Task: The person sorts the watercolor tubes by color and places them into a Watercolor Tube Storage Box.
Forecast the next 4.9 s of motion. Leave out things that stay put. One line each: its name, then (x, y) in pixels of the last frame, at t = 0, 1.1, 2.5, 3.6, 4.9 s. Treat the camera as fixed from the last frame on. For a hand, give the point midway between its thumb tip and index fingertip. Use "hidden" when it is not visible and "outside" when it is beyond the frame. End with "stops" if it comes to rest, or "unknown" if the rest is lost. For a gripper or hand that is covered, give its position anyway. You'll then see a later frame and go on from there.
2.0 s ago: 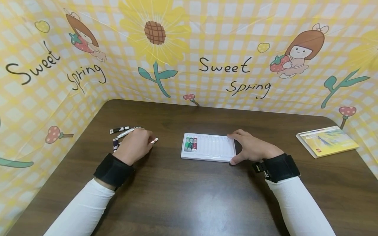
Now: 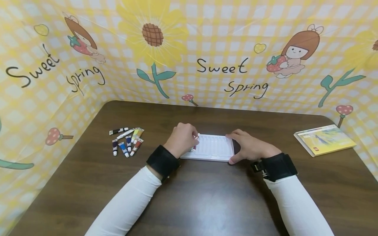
left hand: (191, 138) (191, 144) (192, 147) (194, 141) (134, 141)

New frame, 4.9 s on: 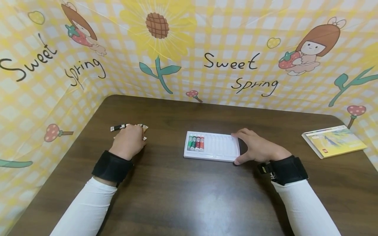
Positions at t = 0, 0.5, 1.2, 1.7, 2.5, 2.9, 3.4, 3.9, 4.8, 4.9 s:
reddish-brown paint tube: (144, 139) (151, 141) (153, 139) (153, 140) (157, 145) (154, 138) stops
left hand: (136, 139) (143, 139) (145, 139) (146, 141) (150, 142) (147, 138) stops

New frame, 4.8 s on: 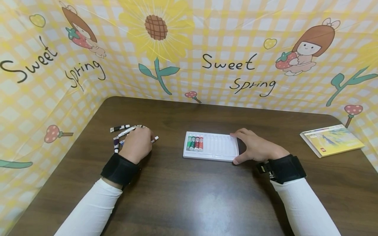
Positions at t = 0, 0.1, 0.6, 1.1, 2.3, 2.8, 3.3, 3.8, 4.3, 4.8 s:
reddish-brown paint tube: (154, 140) (153, 140) (153, 140) (154, 140) (174, 138) (200, 139) hidden hidden hidden hidden
left hand: (146, 140) (146, 140) (145, 140) (146, 139) (170, 139) (195, 139) (201, 138) (201, 140) (200, 141) (199, 143)

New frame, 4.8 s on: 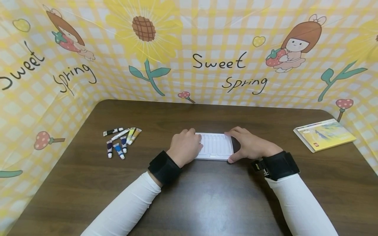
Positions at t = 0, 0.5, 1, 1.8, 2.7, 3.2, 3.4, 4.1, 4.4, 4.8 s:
ochre paint tube: (135, 136) (135, 136) (135, 136) (135, 136) (137, 132) (142, 132) (144, 134) (145, 132) (145, 132) (147, 136)
left hand: (193, 143) (193, 143) (193, 143) (178, 125) (132, 133) (136, 135) (139, 134) stops

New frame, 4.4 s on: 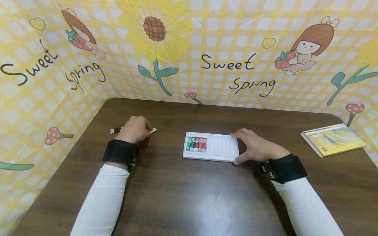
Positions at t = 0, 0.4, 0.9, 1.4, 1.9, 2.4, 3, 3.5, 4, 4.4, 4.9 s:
ochre paint tube: (152, 131) (154, 135) (151, 139) (152, 131) (153, 131) (153, 131) (153, 131) (154, 132) (157, 132) (175, 133) (199, 139)
left hand: (146, 131) (147, 133) (143, 134) (146, 132) (147, 131) (147, 131) (147, 132) (147, 131) (150, 132) (168, 134) (193, 138)

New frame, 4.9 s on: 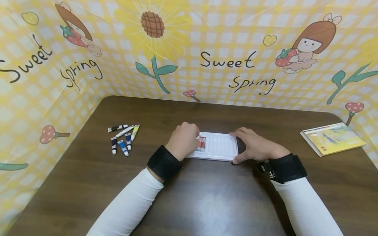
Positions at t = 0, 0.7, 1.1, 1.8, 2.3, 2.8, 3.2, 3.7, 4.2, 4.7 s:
ochre paint tube: (198, 138) hidden hidden hidden hidden hidden (208, 147) (208, 144) stops
lemon yellow paint tube: (135, 132) (135, 132) (135, 132) (135, 132) (135, 132) (135, 132) (135, 132) (135, 132) (139, 129) (144, 127)
left hand: (192, 137) (203, 138) (203, 140) (203, 140) (204, 142) (204, 142) (203, 139) (163, 120) (135, 128) (137, 128)

